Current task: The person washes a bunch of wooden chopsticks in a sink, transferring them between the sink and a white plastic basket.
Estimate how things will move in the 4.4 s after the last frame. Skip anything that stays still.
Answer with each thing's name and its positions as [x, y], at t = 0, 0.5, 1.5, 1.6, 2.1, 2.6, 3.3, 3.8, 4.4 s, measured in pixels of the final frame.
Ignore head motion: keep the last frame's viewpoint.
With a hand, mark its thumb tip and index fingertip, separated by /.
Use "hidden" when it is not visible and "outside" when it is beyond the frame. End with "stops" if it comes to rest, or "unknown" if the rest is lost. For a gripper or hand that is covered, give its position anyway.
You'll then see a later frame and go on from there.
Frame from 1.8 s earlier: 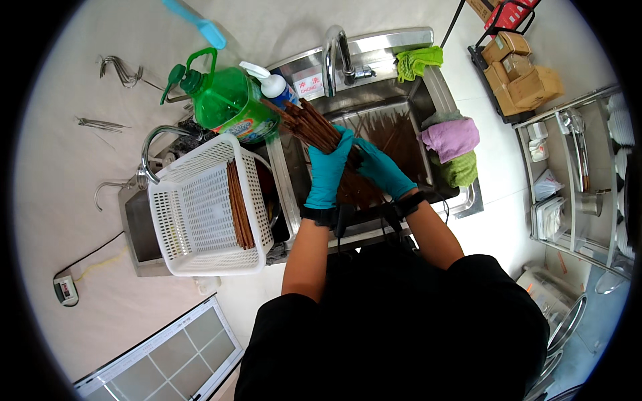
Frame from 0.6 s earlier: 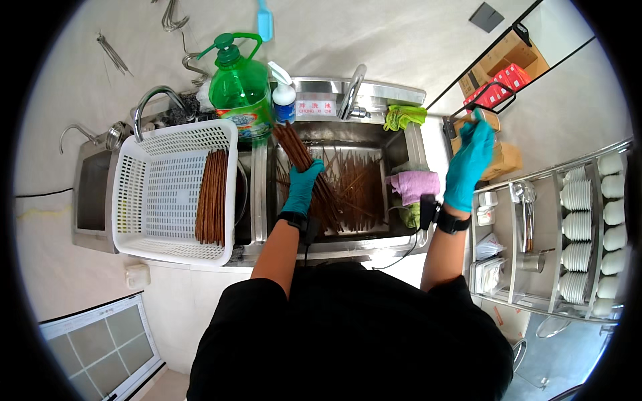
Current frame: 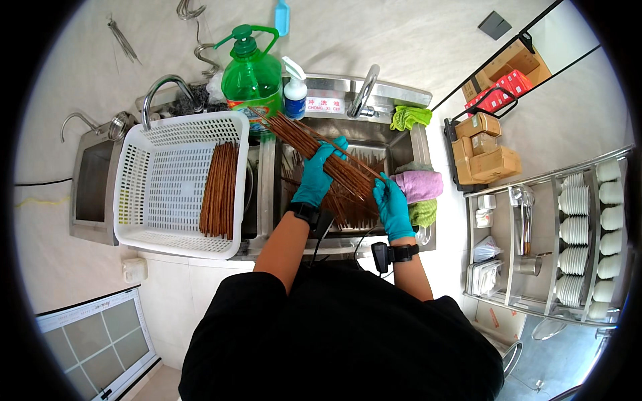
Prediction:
bundle of wooden chopsticks: [323, 158] [320, 154] [352, 157] [349, 157] [346, 158] [346, 159] [316, 161] [322, 155] [326, 144]
single wooden chopstick: hidden hidden hidden hidden [368, 139] [365, 150] [452, 127] [335, 146] hidden
left hand: [330, 147]/[332, 141] [332, 150]/[333, 142] [355, 171]/[349, 156] [354, 171]/[348, 158] [350, 173]/[345, 160] [354, 178]/[350, 164] [331, 161]/[327, 156] [333, 144]/[336, 139] [345, 154]/[343, 146]
right hand: [390, 180]/[383, 175] [378, 180]/[380, 171] [370, 163]/[387, 157] [376, 160]/[393, 156] [357, 163]/[369, 158] [379, 148]/[383, 141] [503, 155]/[508, 146] [386, 178]/[382, 173] [389, 170]/[394, 157]

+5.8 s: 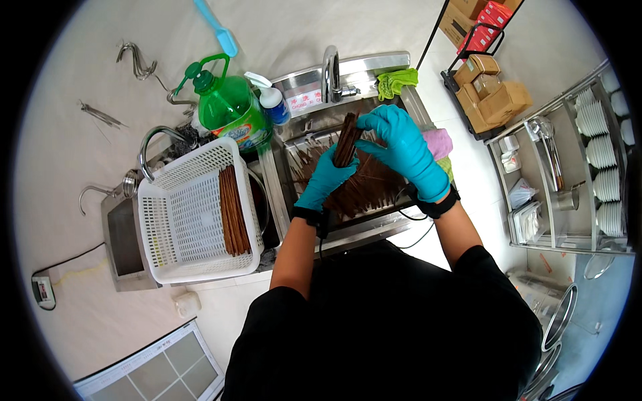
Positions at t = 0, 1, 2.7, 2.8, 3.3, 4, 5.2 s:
bundle of wooden chopsticks: [346, 142] [300, 156] [299, 148] [309, 139] [341, 144] [346, 156] [348, 160]
single wooden chopstick: [355, 127] [364, 116] [290, 131] hidden hidden hidden hidden
left hand: [357, 163]/[351, 147] [316, 148]/[311, 144] [307, 135]/[303, 127] [331, 138]/[321, 117] [365, 141]/[353, 114] [360, 134]/[342, 101] [338, 120]/[348, 104]
right hand: [363, 143]/[361, 122] [435, 112]/[432, 104] [367, 142]/[348, 143] [365, 144]/[352, 146] [370, 147]/[358, 146] [361, 157]/[355, 160] [375, 159]/[368, 160]

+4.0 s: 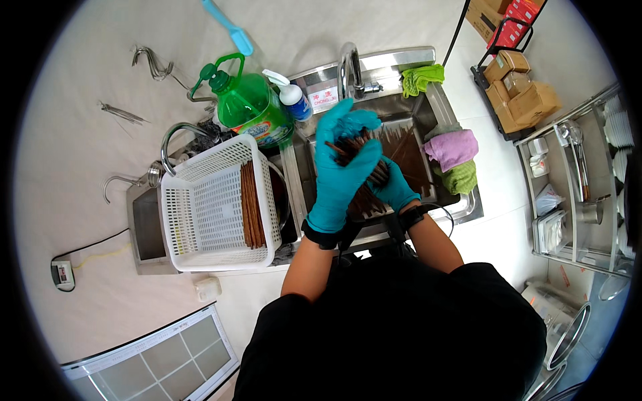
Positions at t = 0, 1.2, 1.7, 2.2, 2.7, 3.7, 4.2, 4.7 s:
bundle of wooden chopsticks: [361, 158] [368, 160] [370, 135] [311, 153] [182, 185] [247, 206] stops
left hand: [370, 140]/[351, 105] [344, 127]/[358, 109] [345, 156]/[339, 120] [327, 143]/[328, 146] [202, 178]/[202, 178] [237, 197]/[231, 201] [221, 214]/[216, 216] [208, 211]/[204, 212]
right hand: [382, 157]/[376, 160] [396, 159]/[389, 160] [394, 151]/[386, 154] [374, 153]/[363, 154] [372, 154]/[355, 156] [363, 171]/[352, 169] [386, 165]/[375, 163] [377, 169]/[367, 168]

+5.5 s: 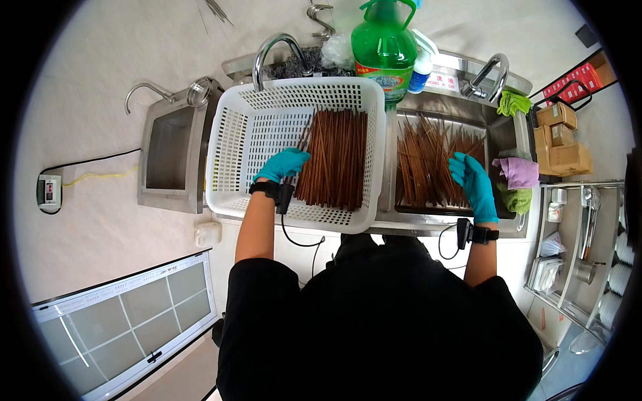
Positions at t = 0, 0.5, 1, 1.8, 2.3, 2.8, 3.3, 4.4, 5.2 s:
left hand: [308, 155]/[299, 153] [302, 162]/[291, 150] [310, 165]/[294, 153] [304, 167]/[298, 168] [300, 158]/[290, 156] [321, 157]/[304, 158] [331, 162]/[316, 153] [330, 159]/[323, 158] [346, 167]/[334, 167]

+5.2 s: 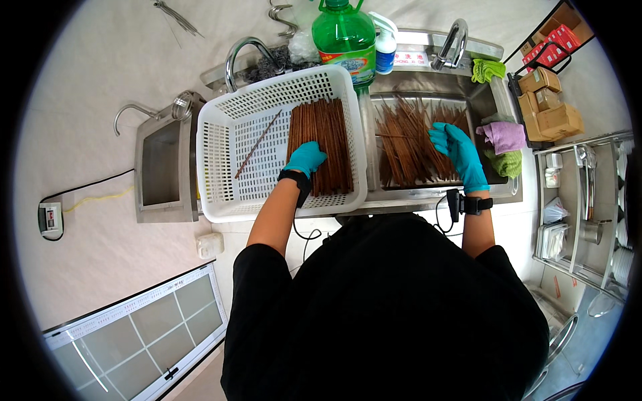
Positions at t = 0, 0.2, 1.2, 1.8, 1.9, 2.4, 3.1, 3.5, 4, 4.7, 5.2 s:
single wooden chopstick: [258, 144] [258, 144] [258, 144] [258, 144] [258, 144] [258, 144] [258, 144] [258, 144] [258, 144] [281, 134] hidden
left hand: [330, 154]/[318, 155] [339, 143]/[332, 149] [322, 147]/[308, 147] [327, 141]/[318, 143] [332, 145]/[320, 145] [330, 146]/[326, 145] [332, 146]/[330, 150] [330, 151]/[328, 153] [330, 136]/[327, 132] [278, 156]/[273, 156] [323, 160]/[315, 162]
right hand: [451, 126]/[438, 126] [453, 126]/[439, 125] [450, 127]/[436, 127] [450, 128]/[437, 127] [450, 128]/[437, 127] [432, 127]/[418, 128] [366, 153]/[375, 139] [362, 155]/[372, 145] stops

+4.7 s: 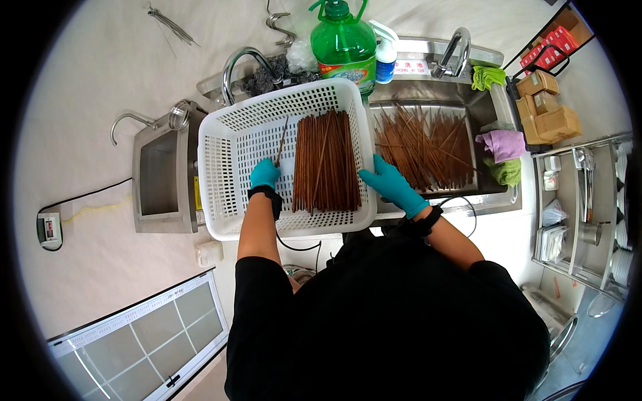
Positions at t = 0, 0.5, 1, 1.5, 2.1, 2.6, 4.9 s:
left hand: [276, 167]/[271, 167] [322, 172]/[314, 174] [321, 158]/[314, 158] [329, 165]/[321, 171] [308, 161]/[298, 160] [311, 160]/[305, 161] [330, 205]/[323, 208]
right hand: [363, 172]/[370, 160] [363, 171]/[368, 159] [364, 171]/[368, 158] [363, 171]/[368, 158] [360, 166]/[366, 155] [403, 156]/[397, 146] [499, 175]/[487, 164]

